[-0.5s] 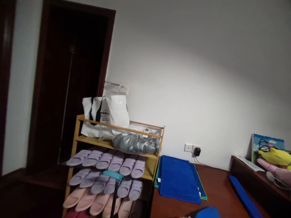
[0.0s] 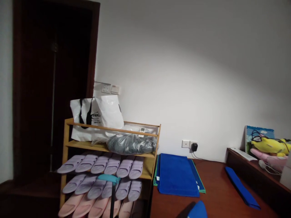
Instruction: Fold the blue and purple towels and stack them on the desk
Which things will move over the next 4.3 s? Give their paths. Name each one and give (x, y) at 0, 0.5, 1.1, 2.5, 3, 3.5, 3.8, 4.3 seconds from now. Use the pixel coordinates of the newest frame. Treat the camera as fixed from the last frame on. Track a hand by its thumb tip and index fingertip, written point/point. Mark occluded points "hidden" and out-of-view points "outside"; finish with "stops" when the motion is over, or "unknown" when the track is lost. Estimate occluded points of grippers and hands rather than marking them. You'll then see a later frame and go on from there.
blue towel: hidden (183, 217) (181, 214) outside outside outside outside outside

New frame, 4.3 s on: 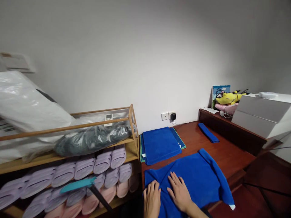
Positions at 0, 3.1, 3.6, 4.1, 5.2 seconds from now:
blue towel: (189, 180) (183, 165) (177, 163) (183, 168) (187, 174)
left hand: (156, 190)/(159, 184) (133, 170)/(133, 169) (137, 159)/(133, 155) (163, 195)/(162, 180) (162, 205)/(161, 188)
right hand: (169, 190)/(167, 177) (220, 143)/(217, 141) (206, 142)/(205, 135) (223, 172)/(220, 164) (211, 169)/(214, 162)

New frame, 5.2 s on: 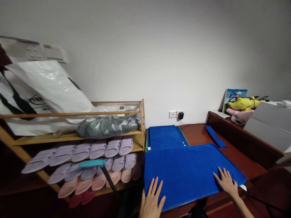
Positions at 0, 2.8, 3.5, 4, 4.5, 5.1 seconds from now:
blue towel: (189, 173) (192, 166) (193, 165) (194, 170) (181, 172) (176, 161)
left hand: (162, 195)/(163, 180) (181, 145)/(182, 145) (188, 144)/(186, 142) (171, 136)/(169, 141) (146, 133)/(142, 135) (147, 138)/(147, 132)

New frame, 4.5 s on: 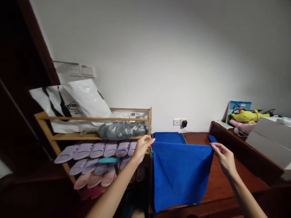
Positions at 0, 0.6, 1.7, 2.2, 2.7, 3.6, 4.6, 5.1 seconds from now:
blue towel: (181, 173) (177, 164) (178, 167) (176, 182) (177, 180) (169, 156) (171, 163) (172, 168)
left hand: (155, 139)/(151, 140) (155, 143)/(155, 138) (151, 146)/(150, 148) (140, 165)/(138, 168) (153, 158)/(150, 160) (157, 147)/(156, 144) unknown
right hand: (212, 146)/(211, 143) (204, 145)/(203, 141) (213, 148)/(213, 146) (223, 165)/(223, 161) (202, 155)/(203, 156) (182, 148)/(182, 145) (176, 170)/(179, 163) (177, 173)/(180, 165)

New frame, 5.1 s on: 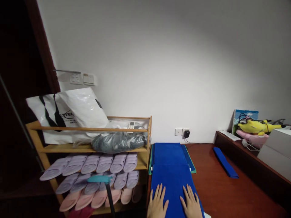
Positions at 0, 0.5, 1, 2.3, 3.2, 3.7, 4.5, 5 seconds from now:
blue towel: (174, 191) (172, 179) (173, 186) outside (178, 216) (176, 196) (171, 188) (172, 194)
stack of blue and green towels: (171, 154) (171, 154) (171, 154) (174, 181) (195, 183) stops
left hand: (166, 201)/(166, 187) (162, 177)/(162, 167) (163, 179)/(162, 168) (155, 203)/(157, 196) (150, 186)/(145, 187) (156, 156)/(153, 159) (164, 179)/(163, 169) (161, 185)/(159, 174)
right hand: (180, 198)/(184, 186) (180, 175)/(182, 167) (180, 177)/(182, 169) (198, 208)/(196, 200) (215, 188)/(214, 183) (201, 158)/(201, 159) (178, 180)/(181, 172) (182, 186)/(187, 177)

